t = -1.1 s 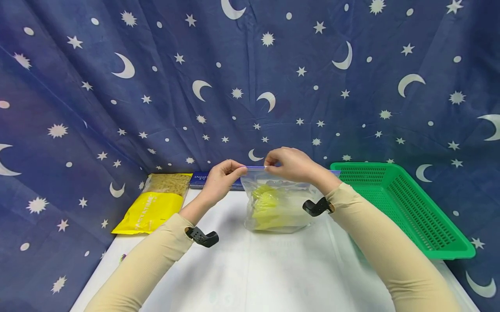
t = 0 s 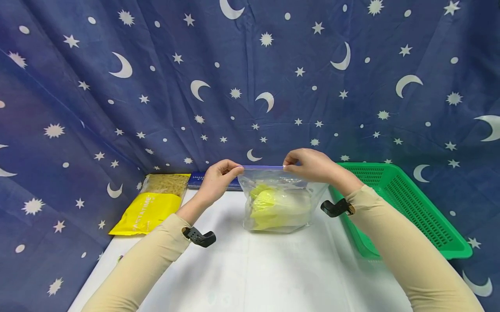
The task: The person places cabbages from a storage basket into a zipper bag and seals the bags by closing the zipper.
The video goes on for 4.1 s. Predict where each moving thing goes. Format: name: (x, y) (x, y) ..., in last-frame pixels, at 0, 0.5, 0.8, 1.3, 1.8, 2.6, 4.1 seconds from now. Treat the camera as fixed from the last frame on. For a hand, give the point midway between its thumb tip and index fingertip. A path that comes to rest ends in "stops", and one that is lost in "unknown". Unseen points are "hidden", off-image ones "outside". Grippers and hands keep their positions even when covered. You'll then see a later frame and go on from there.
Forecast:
left hand: (242, 170) (242, 169) (242, 169) (242, 169) (242, 169) (240, 169) (230, 189)
right hand: (283, 170) (295, 170) (301, 170) (313, 170) (320, 170) (327, 172) (316, 192)

